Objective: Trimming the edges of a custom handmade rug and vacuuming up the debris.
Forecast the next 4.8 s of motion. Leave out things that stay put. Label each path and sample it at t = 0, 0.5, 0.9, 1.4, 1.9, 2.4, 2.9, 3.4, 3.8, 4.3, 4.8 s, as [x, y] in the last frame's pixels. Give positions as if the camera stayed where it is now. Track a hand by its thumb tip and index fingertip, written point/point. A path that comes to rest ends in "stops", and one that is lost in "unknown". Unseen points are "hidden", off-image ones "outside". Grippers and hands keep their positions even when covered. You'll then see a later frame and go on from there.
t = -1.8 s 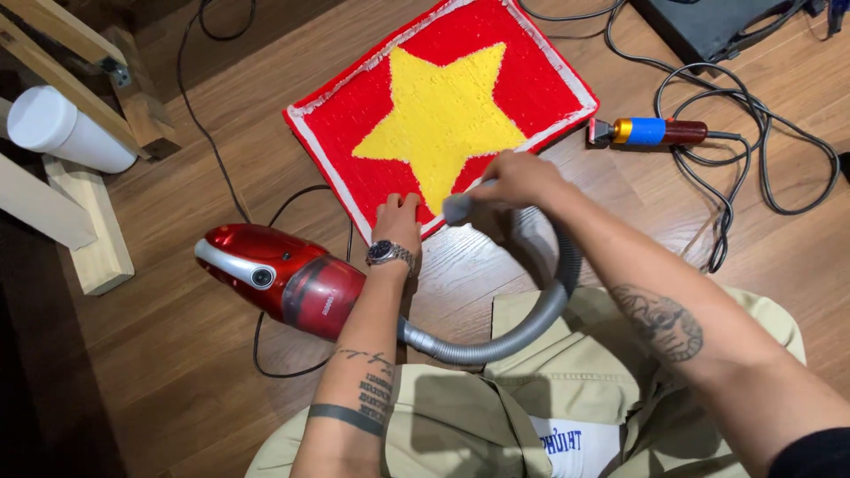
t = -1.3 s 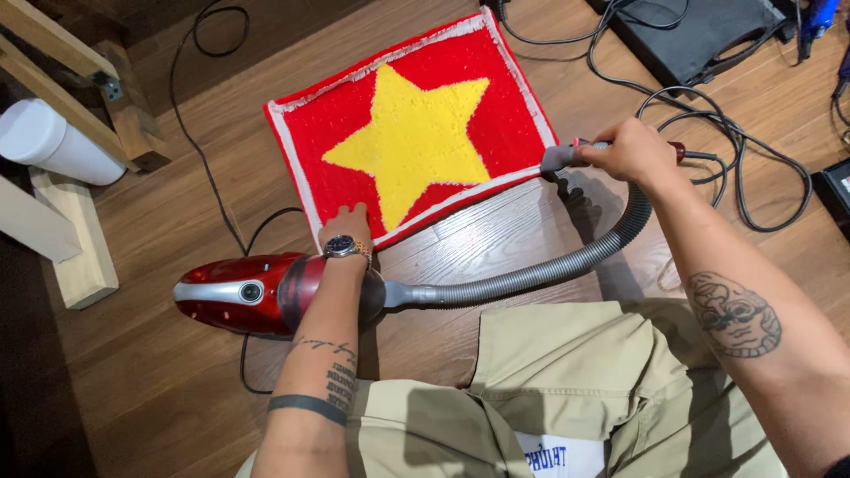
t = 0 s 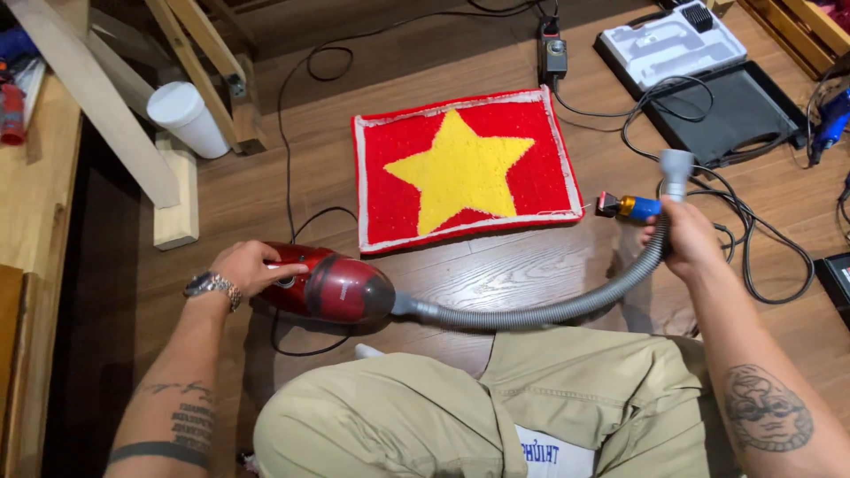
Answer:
red handheld vacuum with grey hose: [319, 285] [248, 304] [207, 305] [185, 302] [182, 295] [278, 286] stops
red rug with yellow star: [465, 170] [465, 170] [465, 170] [465, 170] [453, 172] [442, 172] [454, 180] [459, 183] stops
large black scissors: hidden hidden hidden hidden hidden outside outside outside outside [674, 289] [660, 288]
left hand: [306, 267]/[275, 282] [228, 301]/[216, 323] [170, 292]/[172, 319] [126, 291]/[119, 330] [177, 252]/[131, 251] [538, 232]/[533, 204] [554, 263]/[538, 225] [539, 274]/[532, 251] [544, 260]/[541, 258] [535, 268]/[532, 265] [540, 265]/[531, 266]
right hand: [667, 197]/[658, 202] [637, 189]/[627, 196] [564, 173]/[571, 159] [592, 230]/[593, 220] [563, 225]/[563, 222] [688, 238]/[696, 222] outside outside outside [701, 316]/[709, 291] [688, 313]/[694, 290]

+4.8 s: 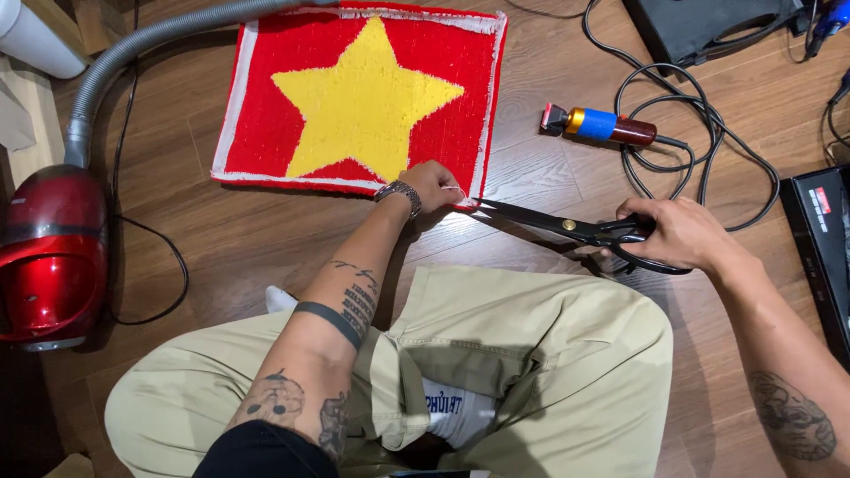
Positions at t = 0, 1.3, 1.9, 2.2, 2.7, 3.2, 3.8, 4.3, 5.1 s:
large black scissors: [574, 227] [567, 231] [565, 234] [563, 237] [562, 235] [562, 234] [553, 233] stops
left hand: [459, 198]/[452, 198] [457, 205]/[462, 197] [450, 181]/[459, 176] [455, 206]/[462, 202] [458, 200]/[454, 204] [455, 207]/[458, 203] [451, 203]/[453, 205] [451, 199]/[454, 201] [442, 201]/[451, 199]
right hand: [616, 250]/[628, 223] [617, 250]/[623, 226] [616, 257]/[618, 229] [610, 256]/[616, 233] [608, 256]/[614, 233] [611, 254]/[618, 231] [600, 254]/[607, 231] stops

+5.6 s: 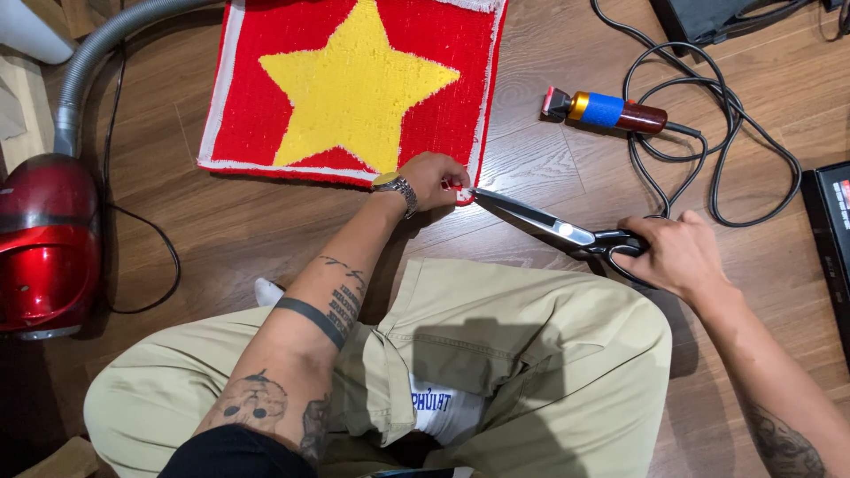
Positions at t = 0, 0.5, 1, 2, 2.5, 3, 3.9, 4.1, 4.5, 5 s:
left hand: [453, 198]/[463, 189] [456, 193]/[453, 193] [460, 193]/[461, 186] [451, 201]/[458, 178] [448, 201]/[457, 183] [450, 189]/[448, 192] [441, 188]/[435, 196] [446, 184]/[442, 184] [446, 186]/[443, 184] [444, 190]/[442, 194]
right hand: [615, 251]/[626, 228] [618, 254]/[628, 231] [615, 253]/[625, 228] [606, 254]/[616, 230] [605, 255]/[613, 226] [608, 252]/[618, 228] [599, 253]/[610, 237] [600, 251]/[612, 236] [598, 254]/[613, 237] [590, 254]/[601, 236]

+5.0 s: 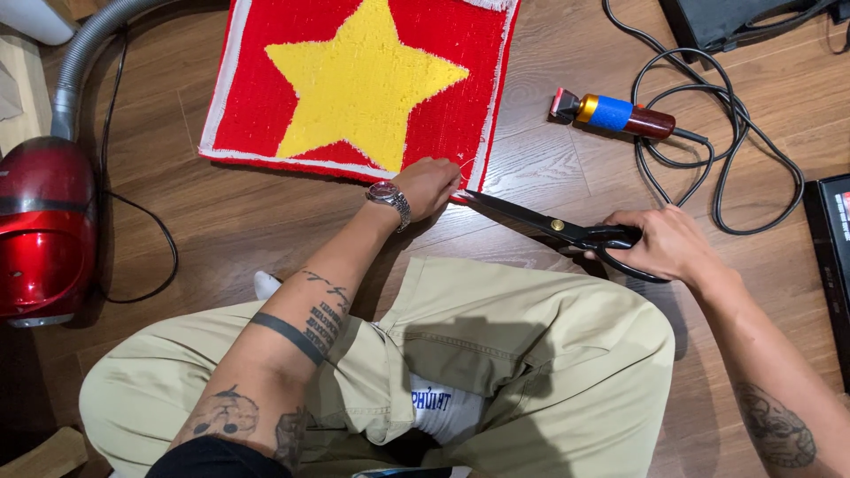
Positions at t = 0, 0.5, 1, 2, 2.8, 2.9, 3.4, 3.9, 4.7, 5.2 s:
large black scissors: [562, 227] [559, 225] [560, 227] [548, 222] [551, 224] [550, 224] [557, 225] [547, 225] stops
left hand: [451, 185]/[449, 189] [450, 183]/[448, 184] [438, 159]/[440, 161] [433, 181]/[432, 183] [430, 183]/[431, 184] [431, 183]/[431, 184] [424, 168]/[430, 168] [437, 193]/[435, 193] [434, 198]/[437, 192] [435, 184]/[435, 188]
right hand: [597, 254]/[609, 237] [594, 250]/[607, 235] [593, 254]/[608, 240] [580, 250]/[594, 234] [584, 248]/[598, 234] [585, 247]/[596, 236] [591, 253]/[604, 236] [580, 252]/[595, 235] [584, 250]/[599, 234] [576, 247]/[593, 233]

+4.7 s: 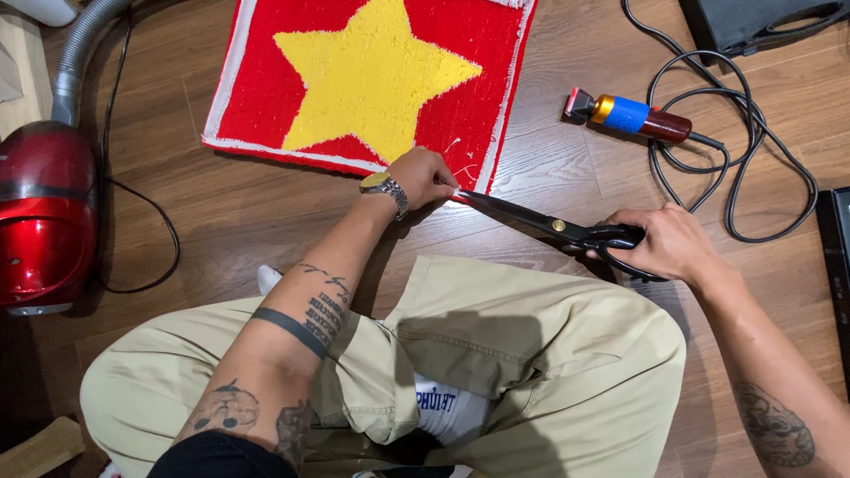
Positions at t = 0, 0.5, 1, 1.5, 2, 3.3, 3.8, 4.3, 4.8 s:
large black scissors: [563, 226] [557, 225] [553, 224] [551, 224] [552, 223] [541, 222] [537, 222] [533, 221] [528, 221]
left hand: [446, 194]/[450, 189] [448, 180]/[447, 184] [445, 176]/[447, 176] [442, 174]/[448, 172] [442, 172]/[447, 172] [442, 170]/[447, 168] [443, 162]/[447, 161] [419, 182]/[424, 151] [421, 187]/[418, 142]
right hand: [598, 253]/[614, 236] [591, 249]/[608, 235] [587, 251]/[597, 234] [583, 252]/[595, 235] [588, 251]/[599, 234] [571, 252]/[584, 234] [570, 247]/[579, 237] [565, 250]/[572, 233] [569, 241]/[574, 223]

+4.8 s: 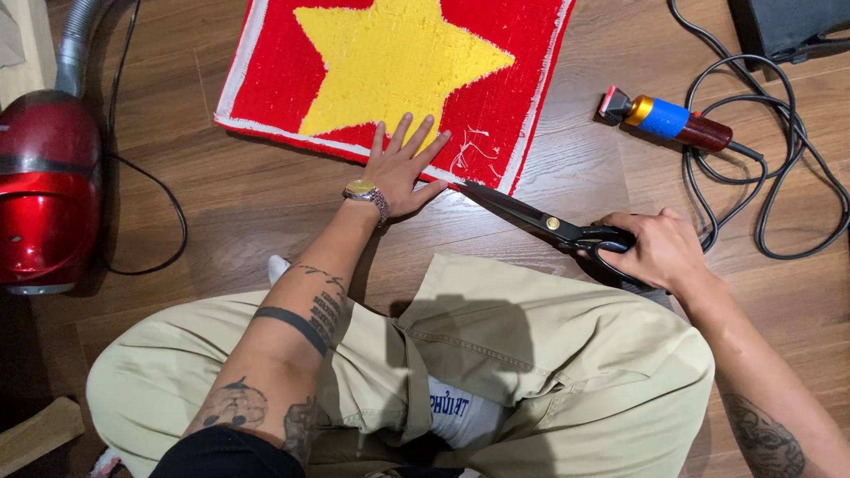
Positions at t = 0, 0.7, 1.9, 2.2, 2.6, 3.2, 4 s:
large black scissors: [556, 224] [554, 220] [554, 215] [552, 214] stops
left hand: [445, 183]/[445, 134] [444, 181]/[446, 134] [443, 166]/[440, 170] [444, 161]/[440, 165] [441, 161]/[439, 165] [429, 170]/[430, 168] [432, 168]/[429, 173]
right hand: [601, 249]/[606, 230] [603, 243]/[607, 219] [601, 239]/[612, 222] [597, 237]/[604, 217] [598, 235]/[605, 211] [587, 233]/[599, 208] [594, 230]/[605, 212]

